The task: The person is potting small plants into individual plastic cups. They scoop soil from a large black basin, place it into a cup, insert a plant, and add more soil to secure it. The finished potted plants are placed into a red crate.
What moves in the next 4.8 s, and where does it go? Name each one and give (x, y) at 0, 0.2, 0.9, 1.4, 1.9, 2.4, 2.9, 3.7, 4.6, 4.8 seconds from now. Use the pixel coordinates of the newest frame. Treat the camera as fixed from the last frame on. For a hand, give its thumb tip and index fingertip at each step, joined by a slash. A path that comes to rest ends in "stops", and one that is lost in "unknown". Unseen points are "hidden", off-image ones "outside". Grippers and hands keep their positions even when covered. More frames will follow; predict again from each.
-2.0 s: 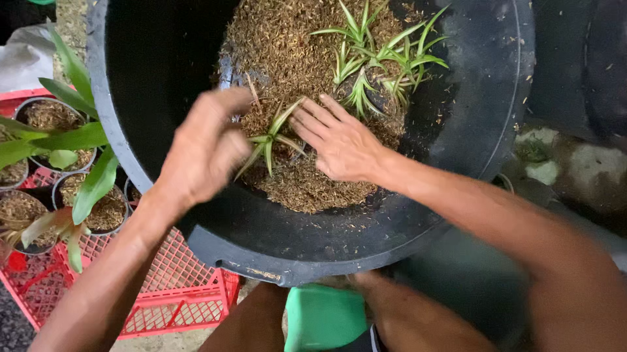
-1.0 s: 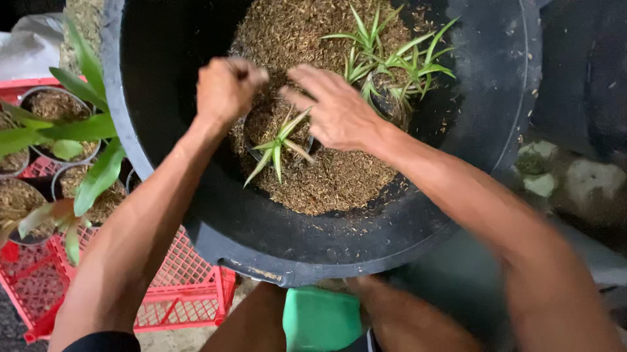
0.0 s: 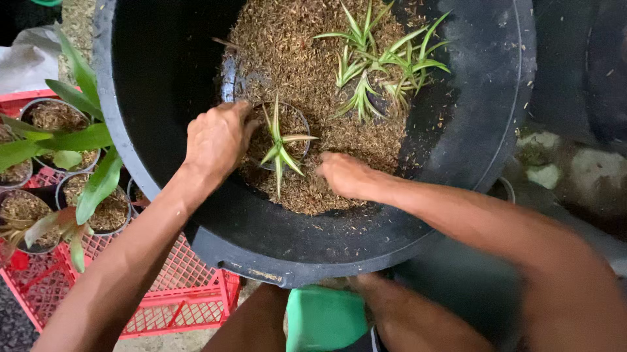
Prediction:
small black pot with striped spiky plant: (278, 136) (279, 130) (276, 137) (278, 136) (276, 134) (278, 131) (281, 130) (289, 130) (310, 181) (321, 213)
left hand: (251, 128)/(242, 115) (240, 138)/(246, 118) (271, 169)/(277, 157) (270, 150)/(266, 144) (271, 150)/(266, 143) (266, 155)/(232, 109) (269, 127)/(243, 107) (262, 105)/(251, 98) (180, 39)/(277, 51) (156, 74)/(249, 45)
right hand: (343, 175)/(318, 175) (333, 179)/(323, 176) (318, 190)/(315, 197) (315, 183)/(301, 167) (306, 201)/(286, 170) (333, 172)/(309, 148) (321, 128)/(299, 119) (327, 121)/(329, 111) (401, 108)/(395, 146) (438, 135)/(410, 165)

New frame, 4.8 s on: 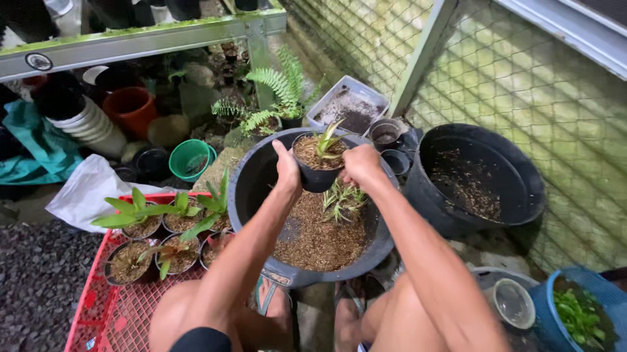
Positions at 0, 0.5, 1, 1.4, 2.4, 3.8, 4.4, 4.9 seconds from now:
small black pot with striped spiky plant: (319, 161) (328, 156) (322, 152) (319, 154) (313, 157) (324, 167) (324, 168) (324, 181)
left hand: (275, 143)/(298, 146) (282, 150)/(287, 168) (307, 153)/(310, 151) (300, 152)/(306, 149) (295, 156)/(301, 155) (313, 155)/(303, 150) (309, 159)/(320, 143) (313, 164)/(329, 162)
right hand: (349, 155)/(345, 166) (356, 149)/(352, 164) (347, 153)/(343, 162) (345, 162)/(342, 147) (342, 170)/(331, 158) (352, 158)/(349, 159) (353, 156)/(349, 150) (350, 164)/(344, 157)

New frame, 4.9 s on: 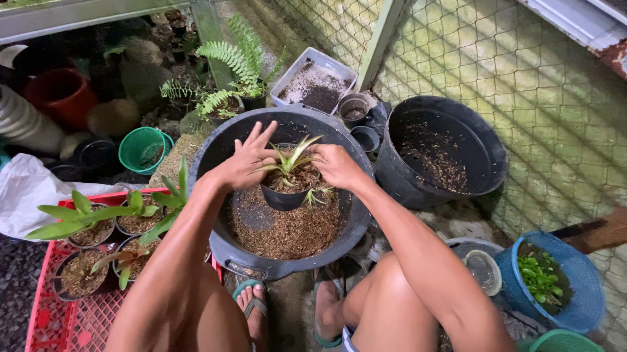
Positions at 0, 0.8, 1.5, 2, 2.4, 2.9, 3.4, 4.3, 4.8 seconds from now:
small black pot with striped spiky plant: (289, 179) (291, 175) (288, 181) (290, 175) (288, 168) (286, 167) (286, 168) (282, 167) (272, 159)
left hand: (274, 163)/(291, 159) (272, 157)/(266, 149) (273, 149)/(281, 163) (270, 157)/(270, 166) (264, 151)/(264, 161) (263, 152)/(263, 163) (263, 153)/(262, 166) (258, 151)/(259, 164) (244, 148)/(250, 167)
right hand: (314, 158)/(307, 152) (319, 156)/(311, 147) (309, 156)/(299, 157) (301, 152)/(303, 159) (301, 158)/(306, 146) (300, 154)/(316, 144) (321, 129)/(320, 128) (302, 146)/(304, 148) (315, 151)/(301, 145)

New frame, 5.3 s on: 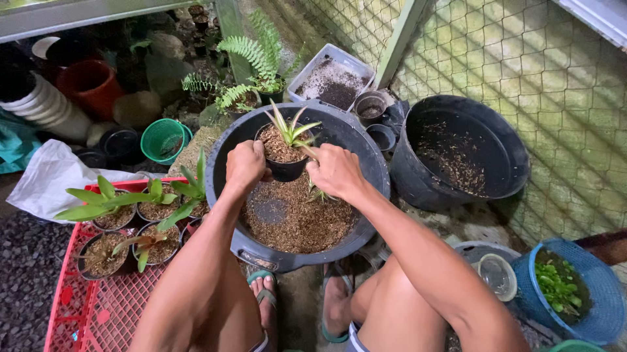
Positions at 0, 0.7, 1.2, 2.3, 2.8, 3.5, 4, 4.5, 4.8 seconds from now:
small black pot with striped spiky plant: (284, 150) (286, 139) (289, 152) (287, 155) (283, 150) (285, 149) (305, 183) (285, 161) (285, 157)
left hand: (260, 139)/(264, 158) (262, 140)/(266, 155) (263, 142)/(265, 158) (259, 147)/(264, 162) (257, 144)/(261, 159) (259, 143)/(263, 159) (278, 161)/(282, 167) (257, 147)/(261, 159) (256, 142)/(258, 157)
right hand: (317, 165)/(309, 151) (298, 174)/(283, 156) (316, 161)/(305, 141) (318, 166)/(311, 151) (310, 163)/(303, 148) (327, 125)/(320, 119) (323, 117)/(288, 123) (330, 137)/(324, 138) (322, 132)/(312, 138)

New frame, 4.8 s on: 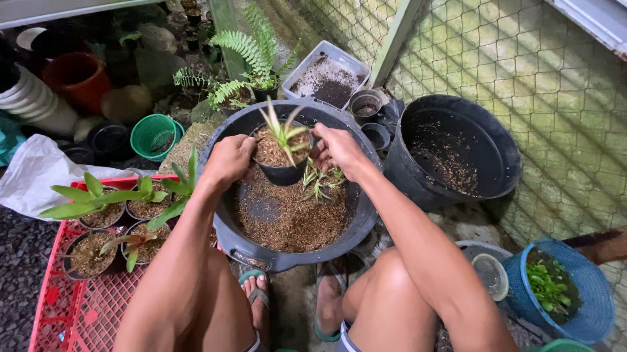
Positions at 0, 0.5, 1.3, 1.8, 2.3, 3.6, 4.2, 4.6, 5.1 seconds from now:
small black pot with striped spiky plant: (282, 154) (298, 139) (307, 117) (274, 131) (154, 197) (197, 275) (192, 286) stops
left hand: (253, 139)/(256, 154) (255, 138)/(256, 150) (264, 128)/(299, 130) (226, 139)/(223, 136) (127, 225)/(136, 218) (182, 294)/(177, 287) (163, 315)/(169, 321) (179, 249)/(177, 254) (305, 184)/(300, 175)
right hand: (321, 130)/(310, 136) (330, 137)/(325, 134) (337, 123)/(332, 127) (306, 127)/(302, 136) (185, 180)/(184, 190) (224, 176)/(230, 164) (260, 151)/(264, 136) (280, 150)/(275, 150) (351, 136)/(351, 135)

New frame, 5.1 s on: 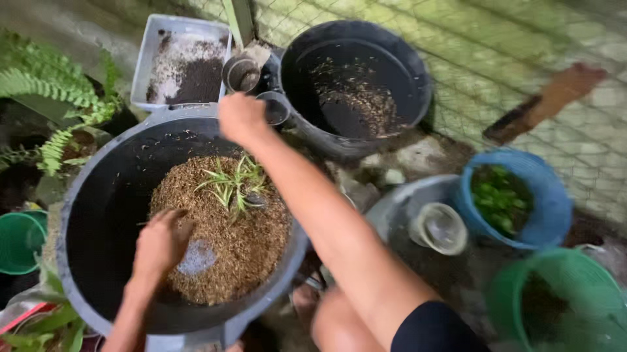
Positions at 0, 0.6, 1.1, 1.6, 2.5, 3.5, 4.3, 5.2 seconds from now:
dark gray plastic cup: (273, 108) (279, 64) (150, 104) (57, 153) (148, 170) (169, 204) (131, 176) (187, 203)
left hand: (194, 218)/(185, 207) (184, 174)/(181, 171) (120, 164)/(135, 166) (73, 193)/(73, 195) (156, 188)/(153, 185) (174, 214)/(171, 210) (141, 202)/(140, 206) (184, 215)/(185, 209)
right hand: (233, 119)/(234, 117) (290, 78)/(290, 71) (211, 137)/(206, 137) (178, 136)/(182, 130) (253, 258)/(230, 256) (179, 211)/(182, 199) (237, 252)/(221, 240) (216, 193)/(211, 193)

